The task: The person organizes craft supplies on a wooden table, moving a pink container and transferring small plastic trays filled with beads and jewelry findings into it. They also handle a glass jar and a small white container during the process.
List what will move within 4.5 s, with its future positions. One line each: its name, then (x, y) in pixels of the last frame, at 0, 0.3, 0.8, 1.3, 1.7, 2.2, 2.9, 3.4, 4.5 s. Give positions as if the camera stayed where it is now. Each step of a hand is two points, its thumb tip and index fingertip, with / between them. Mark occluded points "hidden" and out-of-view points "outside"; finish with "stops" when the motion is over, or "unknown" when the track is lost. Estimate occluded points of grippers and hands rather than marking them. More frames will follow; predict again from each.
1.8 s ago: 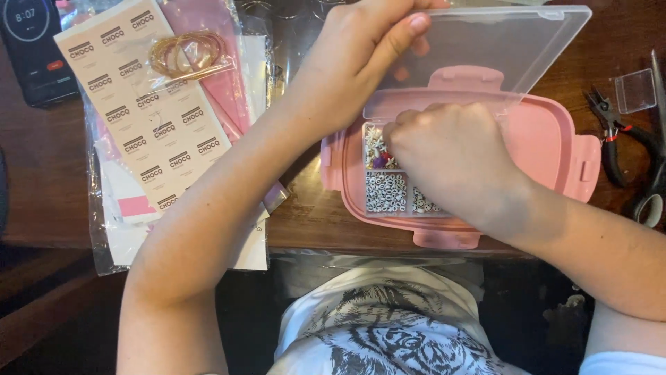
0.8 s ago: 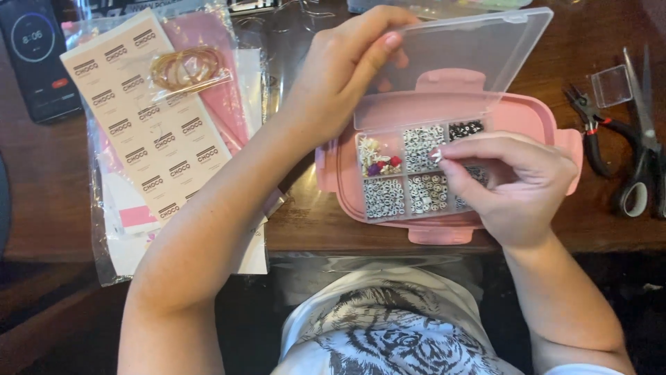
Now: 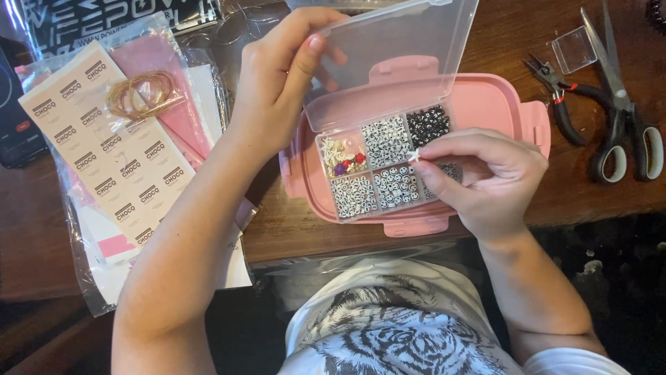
small clear box of black and white letter beads: (391, 164) (395, 162) (392, 159) (380, 156) (379, 155) (407, 150) (401, 156) (398, 156) (396, 158)
small white star charm: (413, 156) (504, 42) (481, 38) stops
left hand: (317, 34)/(343, 26) (320, 36)/(344, 25) (315, 33)/(340, 26) (315, 43)/(336, 63) (318, 55)/(317, 73) (377, 206)/(416, 144) (369, 220)/(405, 195) stops
right hand: (421, 153)/(430, 148) (504, 44)/(508, 38) (537, 25)/(540, 15) (455, 160)/(463, 142) (485, 170)/(496, 133) (543, 192)/(602, 166) (418, 211)/(411, 171) (421, 211)/(409, 173) (423, 211)/(406, 171)

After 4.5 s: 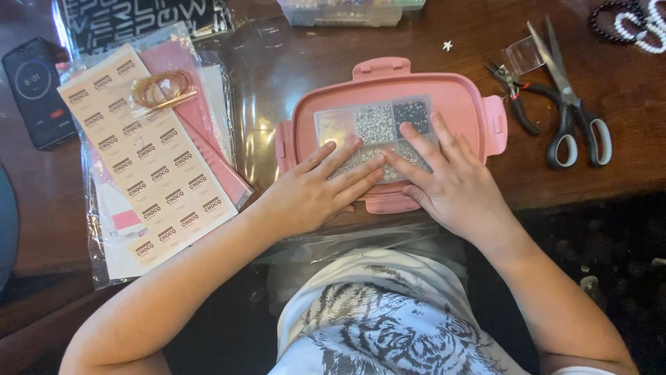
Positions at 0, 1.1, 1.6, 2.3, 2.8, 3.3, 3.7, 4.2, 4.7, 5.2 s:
large clear organizer of colorful beads: (349, 8) (349, 8) (349, 8) (349, 8) outside outside outside stops
right hand: (402, 192)/(384, 151) (500, 181)/(495, 168) (512, 174)/(501, 170) outside outside outside outside (425, 41)/outside (397, 54)/outside (397, 44)/outside

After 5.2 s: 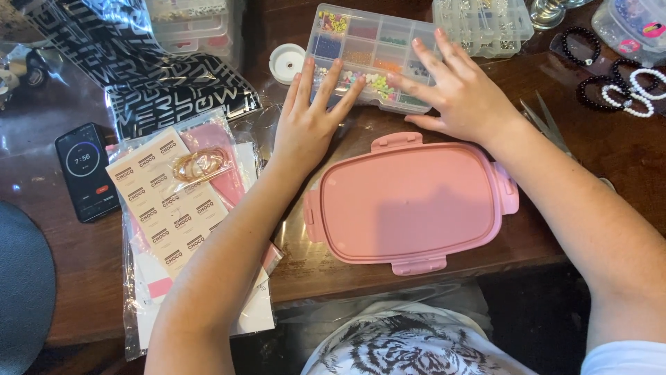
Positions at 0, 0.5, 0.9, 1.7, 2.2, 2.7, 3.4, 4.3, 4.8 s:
large clear organizer of colorful beads: (375, 58) (375, 58) (411, 47) (506, 15) (455, 50) (394, 63) (384, 61) stops
small clear box of white and pink pearl beads: hidden hidden (355, 74) (362, 61) (350, 39) (359, 44) (370, 51) (375, 44) (375, 44)
left hand: (334, 99)/(362, 80) (318, 88)/(303, 59) (343, 115)/(334, 70) (318, 98)/(338, 75) (315, 79)/(319, 60) (323, 91)/(337, 74) (340, 89)/(338, 68) (340, 83)/(343, 59) (339, 89)/(343, 56)
right hand: (409, 119)/(390, 78) (446, 72)/(449, 76) (468, 53)/(487, 53) (569, 25)/(586, 28) (505, 48)/(527, 30) (436, 78)/(438, 52) (418, 108)/(431, 72) (457, 78)/(453, 74) (462, 118)/(454, 115)

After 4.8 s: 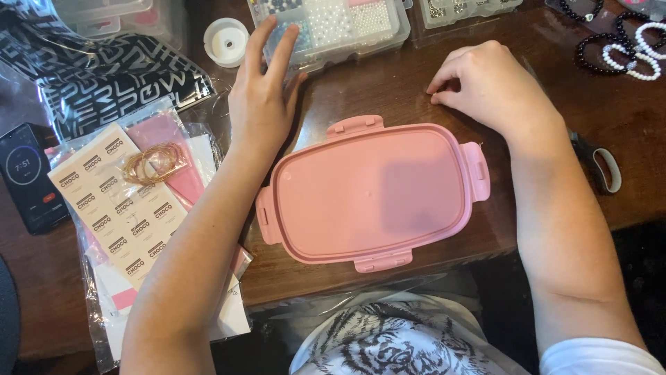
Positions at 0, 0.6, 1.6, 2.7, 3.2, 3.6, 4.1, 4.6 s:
small clear box of black and white letter beads: hidden hidden hidden (354, 164) (335, 195) (335, 192) (335, 192) (341, 191)
left hand: (297, 72)/(293, 31) (304, 86)/(306, 48) (274, 72)/(275, 36) (343, 226)/(354, 149) (335, 232)/(349, 194) (316, 245)/(349, 192) (320, 237)/(347, 187) (328, 237)/(351, 194)
right hand: (440, 96)/(431, 93) (438, 75)/(432, 70) (448, 65)/(437, 66) (434, 62)/(426, 63) (412, 95)/(404, 100) (412, 250)/(399, 239) (410, 249)/(389, 233) (402, 259)/(393, 223)

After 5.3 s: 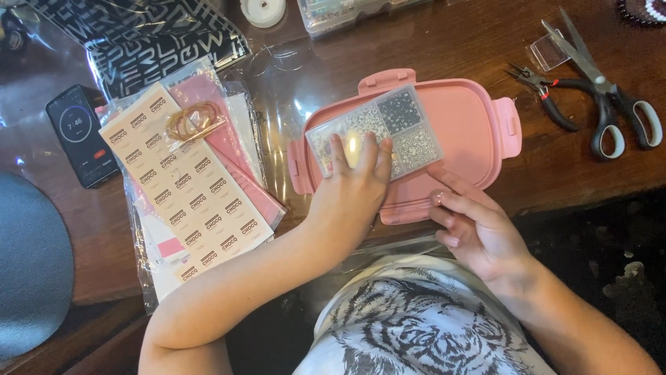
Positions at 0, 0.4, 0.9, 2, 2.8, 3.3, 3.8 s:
small clear box of black and white letter beads: (373, 141) (374, 140) (373, 144) (369, 140) (370, 144) (339, 7) outside
left hand: (363, 180)/(383, 142) (363, 181)/(384, 142) (357, 188)/(383, 146) (379, 225)/(397, 166) (380, 190)/(377, 100) unknown
right hand: (443, 197)/(430, 171) (439, 203)/(427, 170) (441, 201)/(424, 173) (470, 169)/(458, 150) (462, 191)/(463, 154) (522, 144)/(521, 120) (535, 145)/(526, 127)

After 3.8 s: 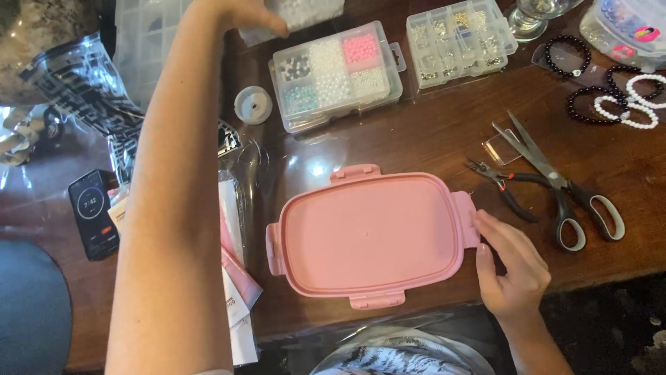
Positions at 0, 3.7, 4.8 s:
black and gray scissors: (557, 182) (552, 175) (624, 180)
right hand: (486, 240)/(476, 222) (537, 207)/(543, 190) (614, 206)/(638, 190)

